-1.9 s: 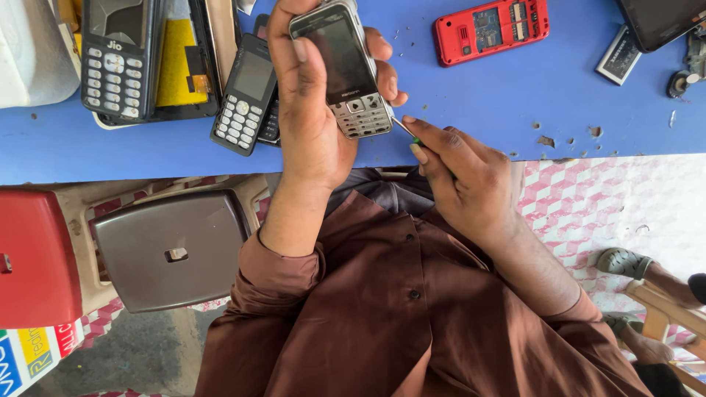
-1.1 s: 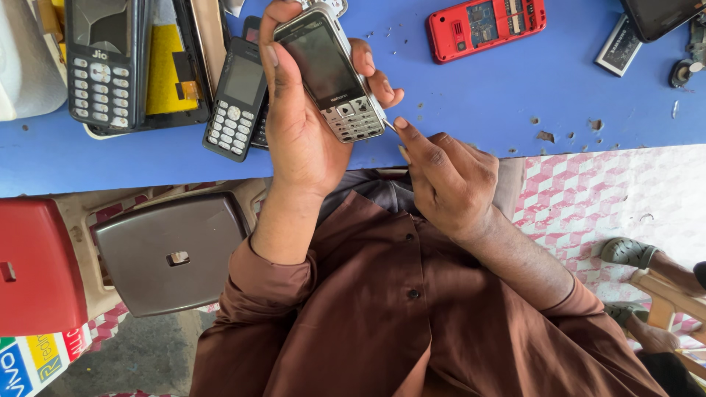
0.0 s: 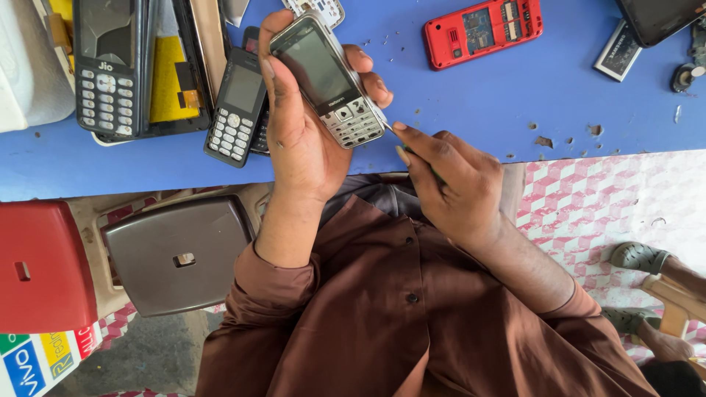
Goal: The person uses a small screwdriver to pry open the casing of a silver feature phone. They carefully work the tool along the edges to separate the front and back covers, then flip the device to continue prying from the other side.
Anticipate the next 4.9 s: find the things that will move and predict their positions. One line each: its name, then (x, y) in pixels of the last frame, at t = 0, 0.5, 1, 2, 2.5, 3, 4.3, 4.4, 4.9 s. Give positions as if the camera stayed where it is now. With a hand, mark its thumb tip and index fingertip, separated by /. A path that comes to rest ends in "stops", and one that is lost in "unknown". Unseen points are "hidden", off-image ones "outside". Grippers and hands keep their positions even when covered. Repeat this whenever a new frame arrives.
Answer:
silver feature phone: (328, 81) (322, 65) (345, 67) (332, 55) (332, 52) (332, 54) (329, 52) (334, 56) (337, 56)
small green-handled screwdriver: (408, 148) (416, 150) (435, 140) (423, 128) (391, 99) (392, 102) (392, 103) (394, 104) (402, 108)
left hand: (262, 67)/(297, 33) (266, 60)/(273, 10) (382, 100)/outside (369, 86)/outside (364, 81)/outside (364, 85)/outside (353, 75)/outside (358, 77)/outside (372, 85)/(295, 8)
right hand: (407, 148)/(400, 122) (403, 146)/(398, 123) (421, 134)/(423, 117) (413, 124)/(409, 103) (408, 114)/(400, 105) (410, 119)/(405, 112) (409, 112)/(405, 102) (409, 114)/(402, 103) (416, 130)/(413, 115)

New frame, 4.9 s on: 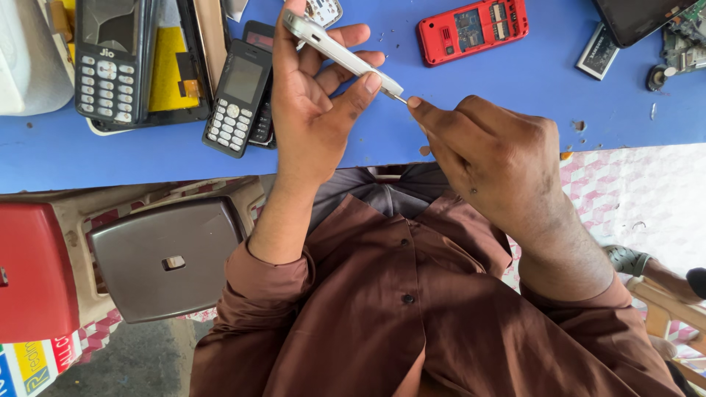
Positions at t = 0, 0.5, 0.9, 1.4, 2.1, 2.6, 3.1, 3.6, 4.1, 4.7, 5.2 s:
small green-handled screwdriver: (405, 101) (432, 119) (404, 98) (401, 99) (437, 128) (433, 132) (438, 129) (408, 109) (403, 106) (402, 101) (424, 126)

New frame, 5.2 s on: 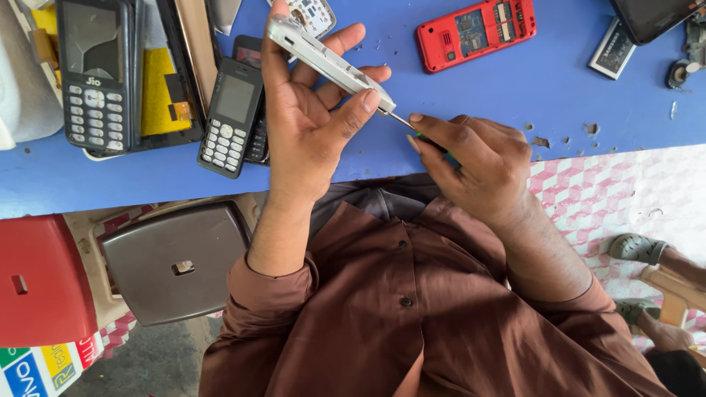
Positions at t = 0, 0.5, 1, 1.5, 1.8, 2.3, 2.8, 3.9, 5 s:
silver feature phone: (330, 64) (336, 63) (337, 61) (338, 58) (341, 58) (341, 64) (334, 58) (313, 61) (317, 61)
small green-handled screwdriver: (425, 137) (410, 122) (409, 121) (412, 119) (416, 123) (411, 126) (406, 115) (422, 127) (418, 128)
left hand: (374, 97)/(283, 5) (378, 99)/(286, 3) (388, 104)/(271, 12) (391, 110)/(277, 11) (392, 106)/(276, 9) (389, 110)/(265, 1) (384, 102)/(261, 11) (346, 99)/(324, 22) (358, 118)/(324, 27)
right hand: (412, 137)/(419, 118) (419, 133)/(423, 121) (417, 132)/(417, 116) (420, 136)/(422, 121) (421, 137)/(424, 120) (421, 139)/(422, 128) (408, 125)/(417, 112) (428, 128)/(438, 128) (419, 132)/(428, 121)

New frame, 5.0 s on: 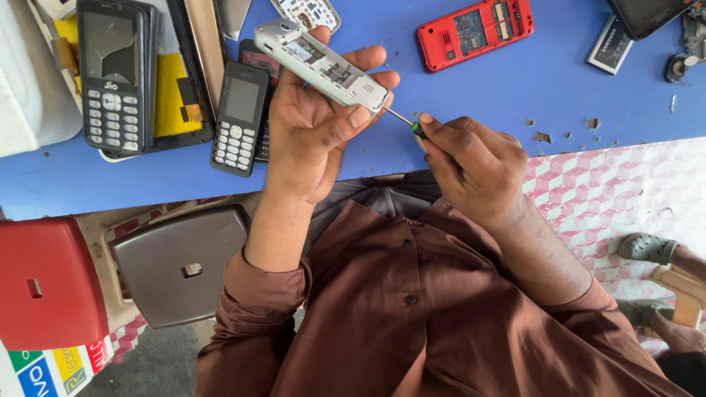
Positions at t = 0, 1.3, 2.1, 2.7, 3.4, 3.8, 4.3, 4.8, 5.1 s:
silver feature phone: (321, 68) (319, 56) (337, 44) (356, 37) (355, 122) (357, 109) (355, 109) (371, 122) (377, 125)
small green-handled screwdriver: (418, 129) (403, 118) (428, 111) (429, 106) (452, 111) (456, 95) (460, 95) (470, 99) (468, 99)
left hand: (361, 121)/(327, 36) (361, 88)/(324, 24) (388, 85)/(328, 10) (408, 83)/(333, 6) (406, 137)/(346, 73) (414, 125)/(341, 83) (406, 124)/(333, 83) (421, 141)/(346, 106) (417, 134)/(374, 93)
right hand: (419, 132)/(427, 122) (411, 130)/(410, 118) (423, 121)/(428, 97) (425, 115)/(428, 85) (443, 108)/(446, 79) (440, 95)/(452, 73) (447, 101)/(460, 84) (454, 104)/(470, 88) (455, 102)/(468, 89)

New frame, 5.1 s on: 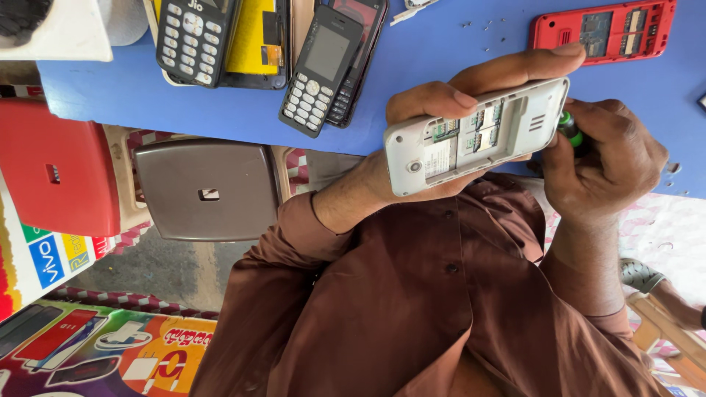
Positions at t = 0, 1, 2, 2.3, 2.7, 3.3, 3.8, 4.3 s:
silver feature phone: (477, 136) (475, 149) (470, 136) (465, 117) (442, 65) (445, 56) (452, 50) (463, 53)
small green-handled screwdriver: (567, 125) (569, 138) (564, 132) (567, 139) (548, 117) (592, 111) (570, 128) (560, 139)
left hand: (512, 154)/(495, 104) (490, 161)/(493, 121) (514, 165)/(478, 101) (514, 157)/(476, 81) (496, 113)/(466, 27) (488, 112)/(469, 35) (490, 100)/(478, 13) (503, 110)/(488, 25)
right hand: (551, 124)/(569, 113) (553, 128)/(576, 118) (548, 126)/(568, 116) (548, 125)/(581, 113) (537, 118)/(563, 110) (599, 129)/(630, 126) (555, 144)/(598, 135) (550, 144)/(585, 145)

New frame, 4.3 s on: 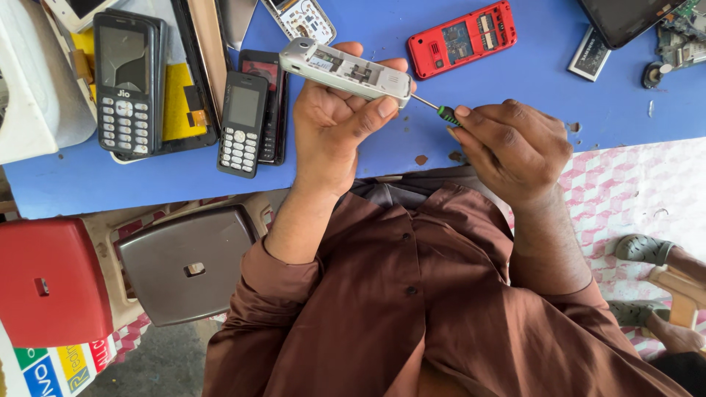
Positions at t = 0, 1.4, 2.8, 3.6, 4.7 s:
silver feature phone: (345, 73) (341, 76) (345, 75) (377, 95) (416, 102)
small green-handled screwdriver: (449, 116) (450, 122) (445, 133) (472, 120) (464, 101)
left hand: (389, 105)/(360, 49) (387, 109)/(357, 57) (391, 113)/(358, 55) (389, 100)/(347, 73) (334, 202)/(295, 162)
right hand: (446, 122)/(466, 113) (449, 125)/(466, 116) (440, 136)/(457, 126) (464, 132)/(474, 110) (443, 107)/(455, 77)

